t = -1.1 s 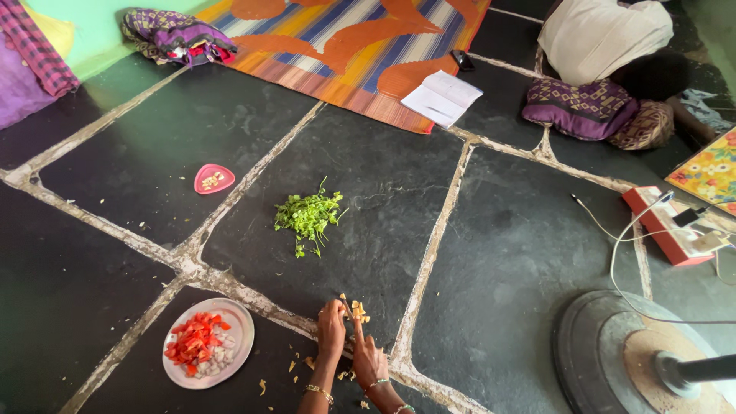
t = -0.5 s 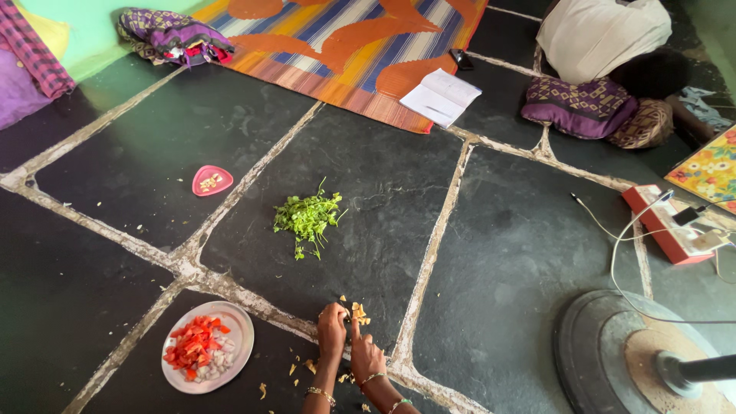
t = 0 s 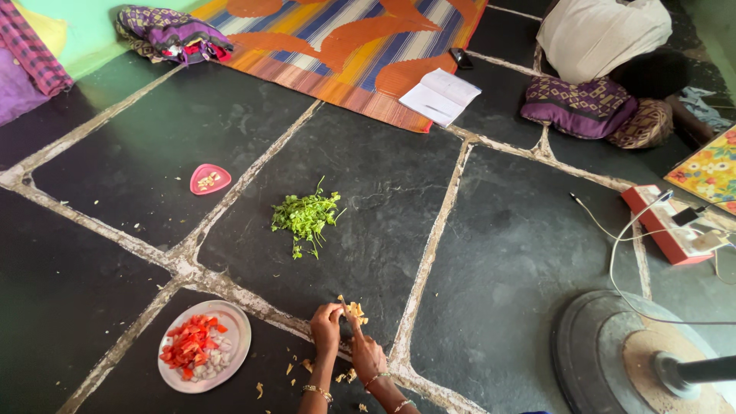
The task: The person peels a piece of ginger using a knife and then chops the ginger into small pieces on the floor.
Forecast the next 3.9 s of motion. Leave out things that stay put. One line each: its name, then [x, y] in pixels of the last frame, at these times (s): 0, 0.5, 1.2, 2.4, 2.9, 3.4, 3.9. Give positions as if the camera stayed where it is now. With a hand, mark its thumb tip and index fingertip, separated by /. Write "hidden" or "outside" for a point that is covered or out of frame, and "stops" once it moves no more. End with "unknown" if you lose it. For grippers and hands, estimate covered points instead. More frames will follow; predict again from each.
small kitchen knife: [351, 319] [350, 318] [352, 324] [358, 324] [412, 321] stops
chopped ginger pieces: [357, 312] [357, 312] [357, 312] [357, 312] [357, 312] [340, 311] [316, 250]
left hand: [340, 306]/[339, 304] [340, 307]/[340, 304] [343, 310]/[340, 308] [344, 302]/[346, 303] [306, 321]/[302, 316] [323, 302]/[327, 294] [290, 256]/[288, 248]
right hand: [354, 341]/[355, 310] [356, 344]/[359, 313] [359, 350]/[358, 315] [353, 337]/[361, 310] [414, 336]/[415, 322] [340, 321]/[349, 295] [348, 250]/[347, 241]

